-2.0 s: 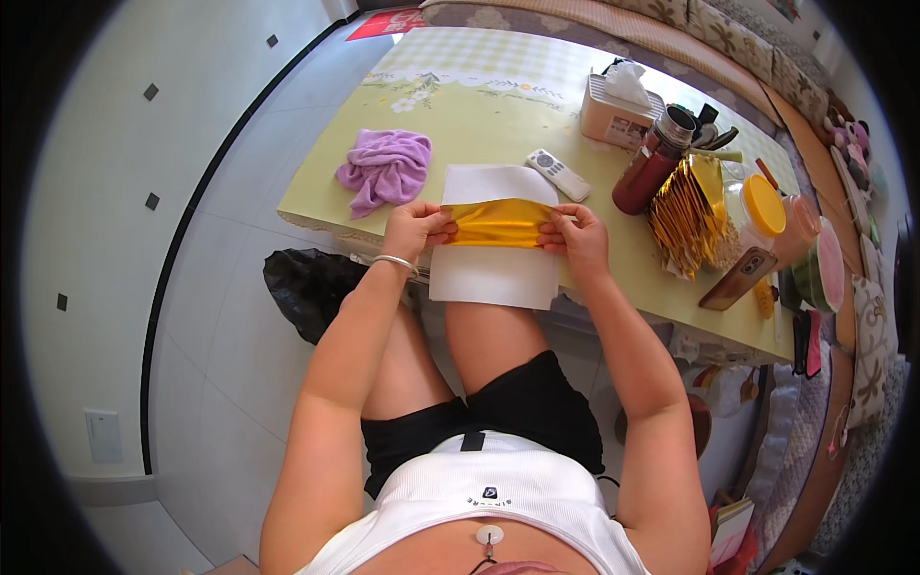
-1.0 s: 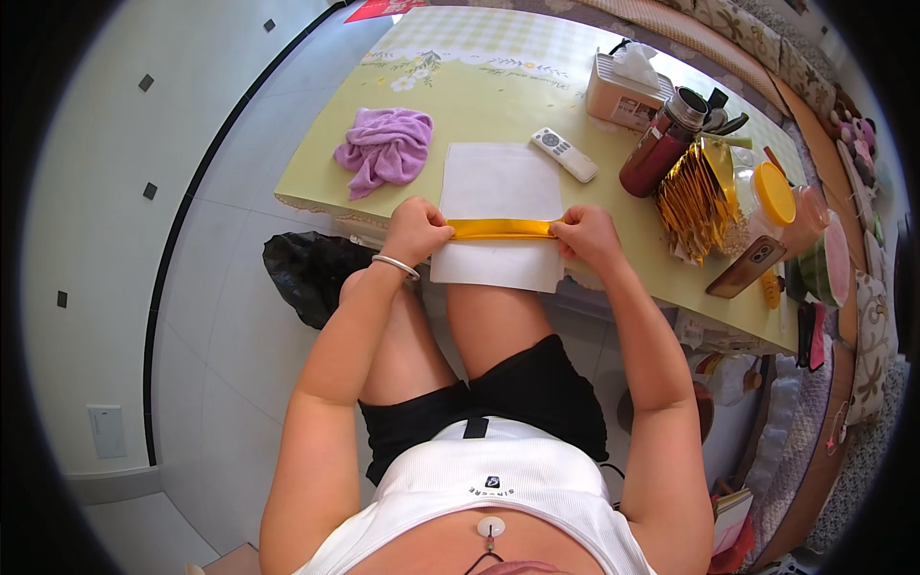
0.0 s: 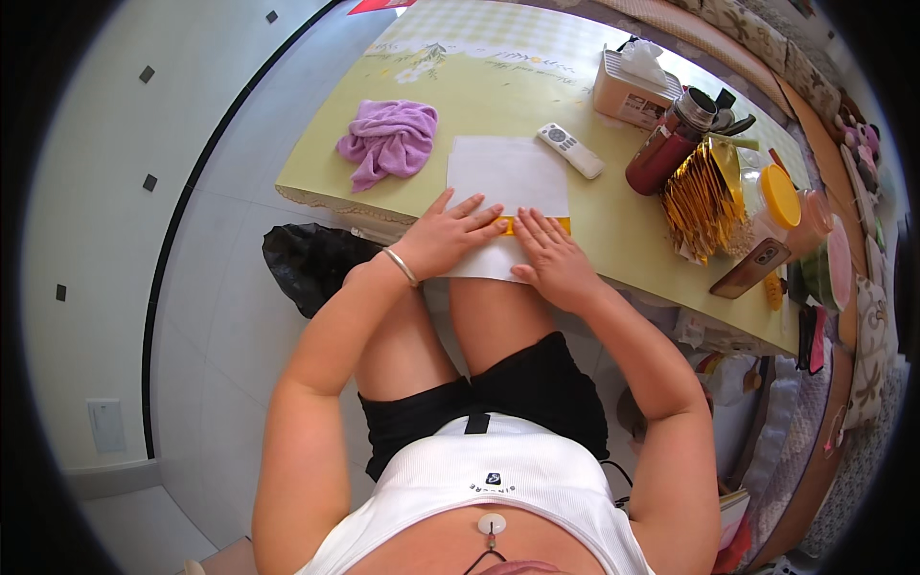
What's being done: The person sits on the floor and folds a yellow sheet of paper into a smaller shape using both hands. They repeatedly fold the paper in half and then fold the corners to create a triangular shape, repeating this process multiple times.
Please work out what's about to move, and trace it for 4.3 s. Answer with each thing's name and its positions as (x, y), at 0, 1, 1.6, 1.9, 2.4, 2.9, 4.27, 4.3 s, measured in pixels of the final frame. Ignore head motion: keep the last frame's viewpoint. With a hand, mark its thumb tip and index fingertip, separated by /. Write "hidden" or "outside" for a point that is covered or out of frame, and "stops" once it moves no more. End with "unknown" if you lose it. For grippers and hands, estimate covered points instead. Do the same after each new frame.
gold foil paper sheet: (509, 218) (533, 200) (518, 212) (508, 211) (513, 203) (509, 202) stops
left hand: (464, 237)/(497, 221) (479, 205)/(496, 203) (496, 261)/(505, 242) (482, 238)/(480, 233) (482, 204)/(476, 183) (524, 259)/(507, 209) (468, 212)/(464, 213) (465, 209)/(463, 209)
right hand: (516, 262)/(518, 218) (571, 219)/(581, 169) (537, 249)/(540, 247) (537, 225)/(539, 219) (545, 195)/(556, 197) (544, 189)/(558, 190) (553, 226)/(556, 217) (554, 224)/(557, 215)

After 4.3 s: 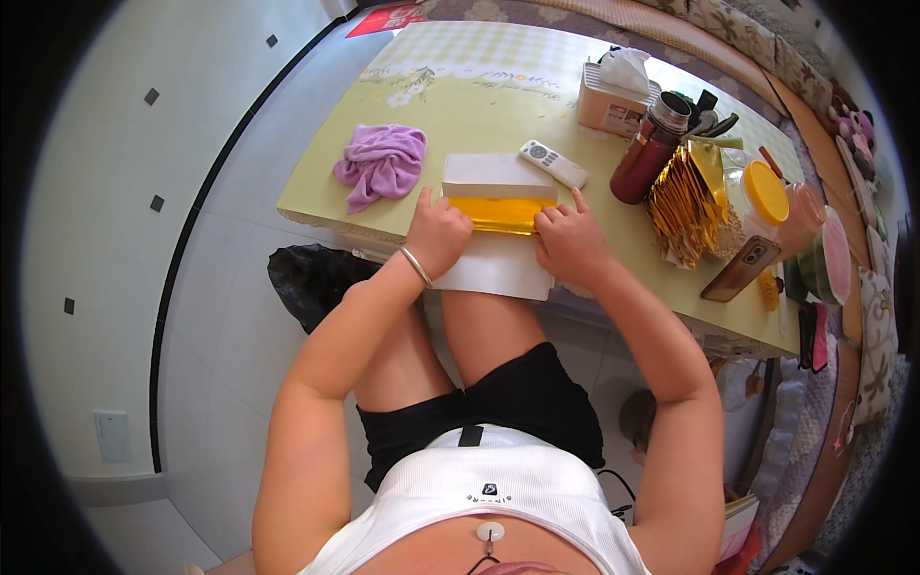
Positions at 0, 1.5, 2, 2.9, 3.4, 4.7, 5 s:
gold foil paper sheet: (500, 211) (490, 216) (494, 223) (496, 225) (494, 227) (502, 242) (496, 225)
left hand: (457, 226)/(455, 226) (459, 248)/(463, 235) (471, 254)/(475, 242) (466, 237)/(461, 207) (459, 243)/(463, 228) (462, 251)/(463, 238) (456, 233)/(454, 227)
right hand: (543, 238)/(546, 229) (512, 278)/(494, 238) (500, 261)/(504, 252) (495, 254)/(484, 227) (495, 256)/(483, 230) (542, 252)/(535, 215) (542, 227)/(539, 209)

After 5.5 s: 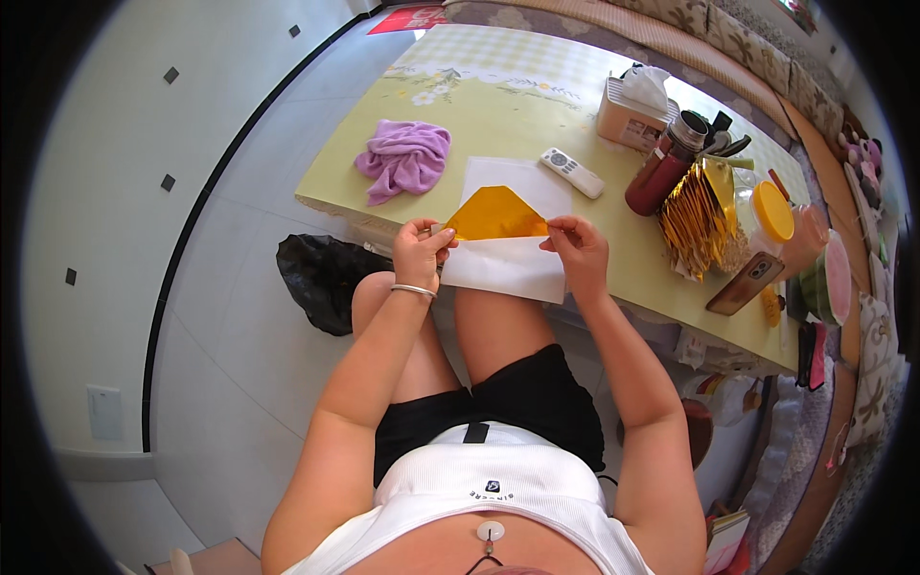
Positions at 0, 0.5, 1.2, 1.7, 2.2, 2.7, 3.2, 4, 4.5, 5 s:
gold foil paper sheet: (497, 216) (495, 235) (478, 273) (487, 291) (501, 320) (525, 327) (707, 200) (717, 187) hidden hidden
gold foil paper sheet: (507, 257) (507, 257) (507, 257) (507, 257) (507, 257) (507, 257) (507, 257) (507, 257) (509, 218) (515, 215)
left hand: (449, 228)/(438, 222) (439, 241)/(437, 233) (414, 279)/(418, 274) (430, 291)/(430, 280) (454, 328)/(454, 323) (472, 336)/(473, 331) (681, 237)/(676, 234) (488, 221)/(487, 215) (430, 255)/(465, 234) (466, 229)/(456, 233)
right hand: (552, 228)/(552, 224) (554, 257)/(552, 251) (538, 293)/(536, 283) (548, 312)/(544, 308) (561, 327)/(554, 323) (585, 327)/(579, 320) (649, 318)/(637, 312) (571, 298)/(561, 277) (564, 274)/(564, 269) (570, 219)/(572, 229)

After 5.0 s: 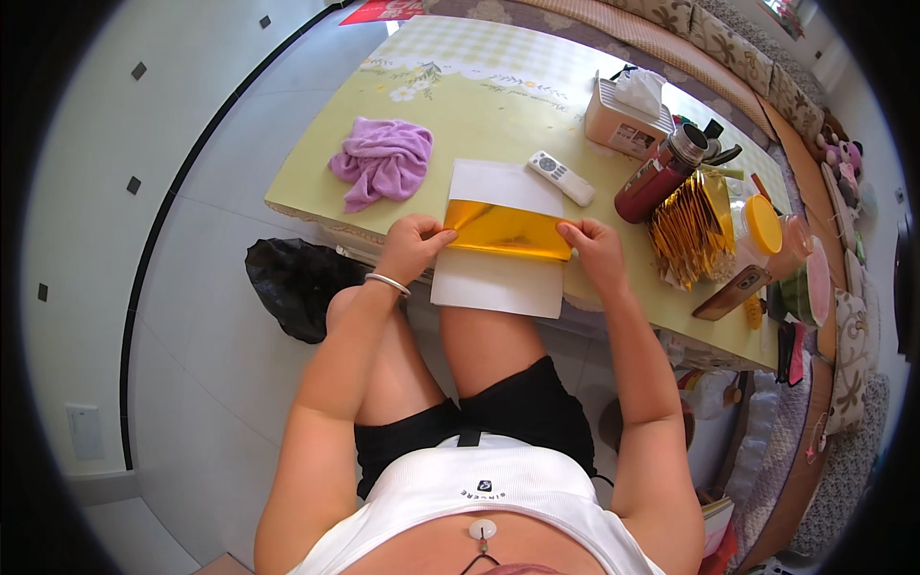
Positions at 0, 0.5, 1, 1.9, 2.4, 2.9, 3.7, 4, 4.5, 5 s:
gold foil paper sheet: (507, 227) (499, 223) (508, 223) (502, 220) (500, 223) (497, 234) (501, 243) stops
left hand: (450, 237)/(440, 241) (451, 222)/(439, 228) (474, 235)/(474, 217) (448, 212)/(442, 177) (450, 215)/(451, 211) (452, 231)/(442, 233) (455, 247)/(440, 246) (456, 247)/(443, 245) (471, 274)/(488, 250) (466, 262)/(462, 248)
right hand: (560, 227)/(561, 236) (547, 211)/(560, 222) (545, 213)/(559, 216) (551, 242)/(564, 214) (552, 223)/(551, 219) (548, 242)/(552, 251) (553, 260)/(560, 263) (545, 259)/(538, 237) (538, 274)/(518, 253) (550, 277)/(544, 257)

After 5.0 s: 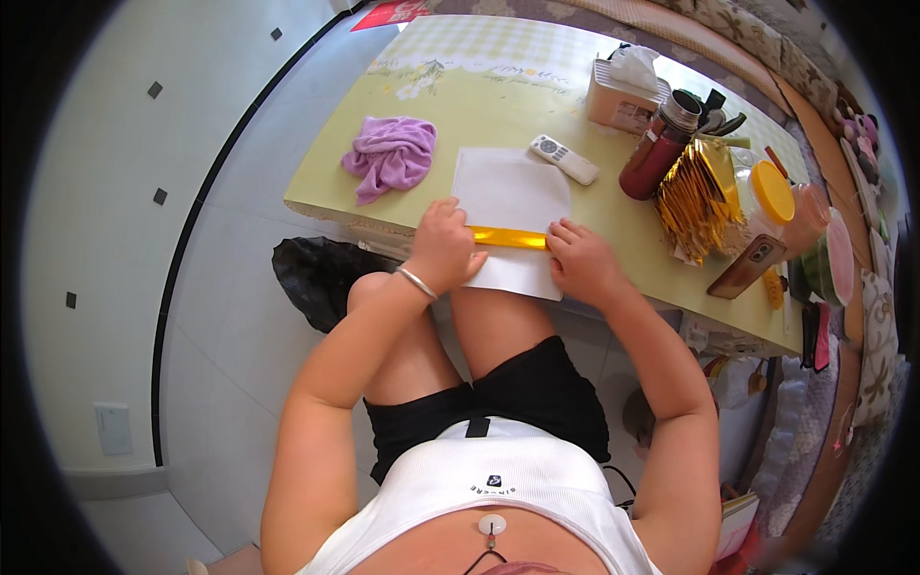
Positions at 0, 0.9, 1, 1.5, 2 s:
left hand: (471, 246)/(467, 233) (469, 224)/(487, 225) (482, 223)/(493, 219) (473, 255)/(476, 248) (465, 228)/(455, 230)
right hand: (556, 258)/(549, 238) (562, 251)/(554, 223) (558, 258)/(552, 244) (544, 266)/(546, 262) (549, 210)/(565, 214)

